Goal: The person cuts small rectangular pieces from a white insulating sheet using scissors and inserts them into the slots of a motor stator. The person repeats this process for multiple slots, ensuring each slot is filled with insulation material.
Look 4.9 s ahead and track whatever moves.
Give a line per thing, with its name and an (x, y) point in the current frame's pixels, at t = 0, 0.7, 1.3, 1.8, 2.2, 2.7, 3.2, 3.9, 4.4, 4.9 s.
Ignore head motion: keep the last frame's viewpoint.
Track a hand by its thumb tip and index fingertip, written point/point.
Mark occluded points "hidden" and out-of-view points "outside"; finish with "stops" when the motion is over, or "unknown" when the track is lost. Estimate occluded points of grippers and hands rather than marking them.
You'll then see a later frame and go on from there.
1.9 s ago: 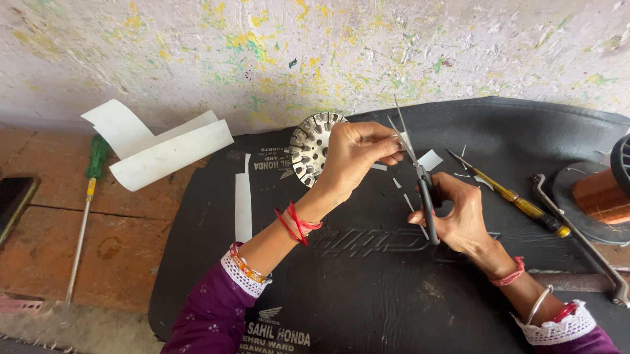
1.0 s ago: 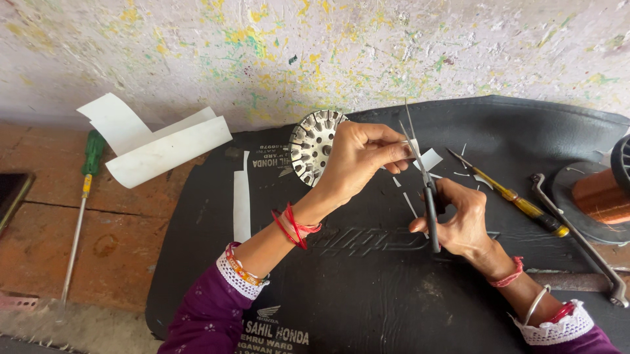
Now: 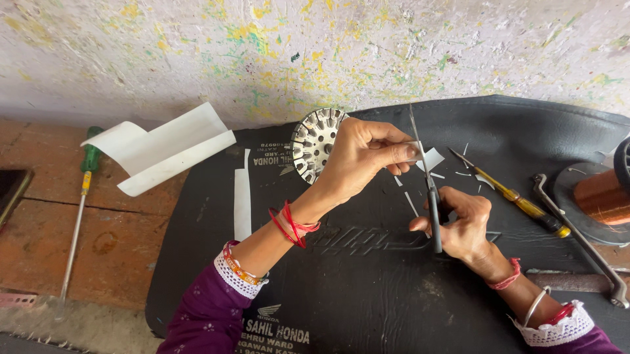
black and red scissors: (429, 182) (435, 183) (438, 182) (431, 162) (427, 164) (437, 181) stops
small white insulation piece: (415, 150) (423, 169) (425, 176) (404, 143) (406, 142) (418, 166) (436, 171) (444, 174) (439, 174) (416, 159)
left hand: (413, 150)/(417, 149) (421, 167)/(424, 169) (424, 172)/(425, 172) (397, 140)/(403, 136) (399, 140)/(405, 138) (412, 163)/(415, 156) (426, 179)/(431, 168) (434, 181)/(438, 175) (432, 179)/(432, 175) (413, 161)/(414, 160)
right hand: (408, 223)/(432, 209) (404, 228)/(430, 201) (407, 216)/(433, 205) (438, 191)/(452, 168) (437, 191)/(450, 164) (432, 187)/(440, 162) (442, 181)/(445, 169) (451, 178)/(450, 173) (445, 179)/(445, 173) (424, 166)/(421, 158)

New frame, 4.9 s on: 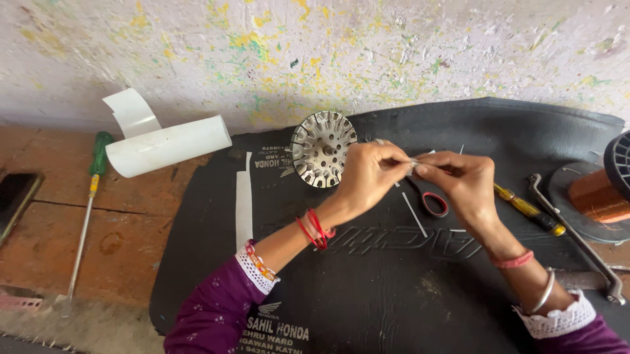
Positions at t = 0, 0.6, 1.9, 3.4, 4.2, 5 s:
small white insulation piece: (412, 161) (352, 118) (358, 128) (361, 129) stops
round slotted metal motor stator: (324, 148) (324, 148) (331, 153) (337, 155) stops
left hand: (410, 163)/(410, 162) (347, 117)/(347, 107) (347, 116)/(350, 122) (355, 125)/(358, 128) stops
right hand: (420, 168)/(418, 160) (360, 119)/(360, 119) (360, 135)/(365, 140) (364, 133)/(367, 140) (364, 135)/(369, 141) (364, 135)/(370, 133)

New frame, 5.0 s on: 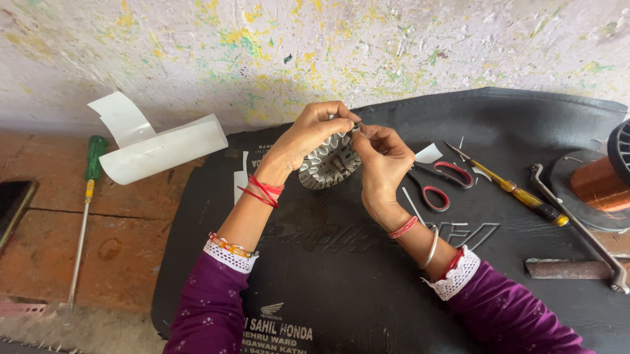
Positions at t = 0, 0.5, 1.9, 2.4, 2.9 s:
right hand: (357, 133)/(363, 131) (361, 133)/(371, 135) (360, 132)/(373, 141) stops

